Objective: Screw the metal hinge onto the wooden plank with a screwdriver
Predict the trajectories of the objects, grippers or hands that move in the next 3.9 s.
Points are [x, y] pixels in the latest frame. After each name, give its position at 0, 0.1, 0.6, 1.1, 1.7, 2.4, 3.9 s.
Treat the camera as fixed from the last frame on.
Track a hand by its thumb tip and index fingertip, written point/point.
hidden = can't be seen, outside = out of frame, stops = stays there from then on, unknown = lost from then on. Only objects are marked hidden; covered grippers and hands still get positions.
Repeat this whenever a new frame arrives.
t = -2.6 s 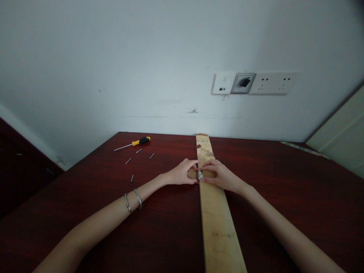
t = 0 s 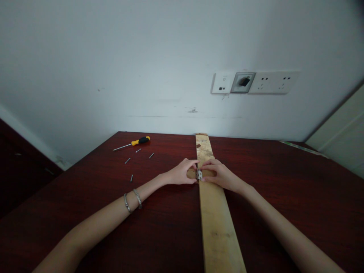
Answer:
silver screw: [131, 178] [131, 178] [131, 178] [131, 178] [131, 178] [131, 181] [196, 156]
left hand: [195, 183]/[201, 163] [195, 183]/[201, 163] [195, 183]/[201, 162] [186, 168]/[191, 160] [132, 170]/[134, 171] [128, 181]/[131, 182] [196, 160]/[194, 160]
right hand: [202, 180]/[198, 171] [202, 180]/[198, 171] [202, 180]/[198, 172] [206, 165]/[204, 163] [201, 169]/[197, 168] [198, 171]/[196, 170] [203, 160]/[200, 161]

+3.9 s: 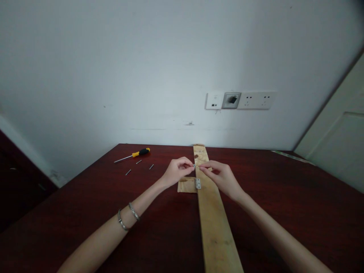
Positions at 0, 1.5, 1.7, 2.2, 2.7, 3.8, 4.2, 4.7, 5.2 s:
silver screw: [195, 165] [196, 172] [196, 172] [196, 172] [199, 175] [199, 178] stops
left hand: [195, 169]/[193, 169] [196, 175]/[196, 175] [196, 175]/[196, 175] [198, 175]/[196, 174] [189, 166]/[188, 166] [185, 166]/[185, 166] stops
right hand: [201, 168]/[198, 169] [197, 173]/[196, 172] [197, 174]/[196, 173] [196, 173]/[196, 173] [199, 172]/[200, 172] [199, 174]/[200, 175] stops

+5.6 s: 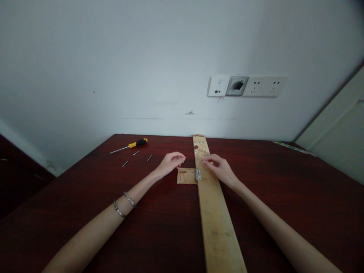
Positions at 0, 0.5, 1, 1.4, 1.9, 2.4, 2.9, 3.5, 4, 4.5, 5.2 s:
silver screw: [125, 163] [125, 163] [125, 163] [125, 164] [130, 160] [186, 149] [199, 154] [200, 158] [205, 169] [200, 175] [199, 176]
left hand: [185, 160]/[185, 159] [161, 154]/[162, 154] [122, 164]/[122, 167] [124, 166]/[123, 167] [128, 162]/[127, 164] [186, 152]/[184, 154] [198, 158]/[197, 159] [201, 160]/[201, 161] [184, 149]/[186, 151] [180, 150]/[181, 150] [180, 150]/[181, 151]
right hand: [204, 162]/[202, 162] [203, 159]/[202, 160] [201, 162]/[200, 163] [201, 163]/[200, 164] [201, 162]/[200, 163] [200, 160]/[197, 160] [201, 157]/[198, 157] [200, 158]/[201, 159] [205, 168]/[205, 169] [200, 174]/[200, 176] [200, 175]/[200, 177]

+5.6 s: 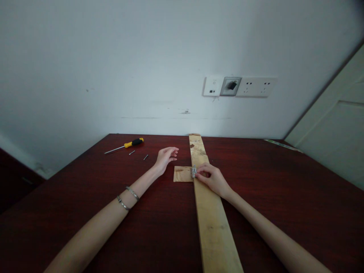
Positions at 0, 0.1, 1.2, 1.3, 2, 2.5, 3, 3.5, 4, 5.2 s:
silver screw: [132, 152] [132, 152] [132, 152] [132, 152] [132, 152] [132, 152] [132, 152] [131, 154] [133, 153] [198, 161]
left hand: [176, 149]/[178, 150] [176, 149]/[178, 150] [176, 150]/[178, 151] [176, 150]/[178, 151] [176, 147]/[177, 149] [131, 149]/[132, 150] [129, 154]/[129, 154] [131, 154]/[130, 156] [132, 155]/[131, 156] [199, 166]/[196, 166]
right hand: [196, 174]/[196, 176] [196, 174]/[196, 176] [196, 175]/[195, 177] [196, 175]/[195, 177] [204, 167]/[201, 168] [203, 167]/[200, 169] [202, 168]/[199, 169] [202, 169]/[199, 170] [203, 168]/[199, 170] [200, 162]/[197, 163]

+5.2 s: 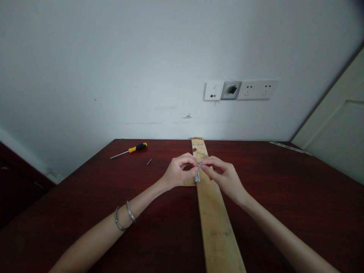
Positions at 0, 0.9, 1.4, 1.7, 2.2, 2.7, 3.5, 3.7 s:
silver screw: [200, 165] [205, 165] [199, 161] [196, 162] [196, 164] [195, 167] [191, 170] [191, 170]
left hand: [200, 170]/[198, 170] [195, 187]/[194, 167] [192, 192]/[195, 166] [191, 191]/[195, 167] [191, 189]/[194, 163] [190, 190]/[195, 163] [191, 189]/[193, 160] [191, 189]/[192, 159]
right hand: [201, 167]/[199, 167] [205, 166]/[207, 166] [199, 161]/[201, 162] [197, 161]/[197, 162] [197, 164]/[198, 165] [196, 164]/[196, 165] [193, 168]/[193, 169] [193, 169]/[192, 170]

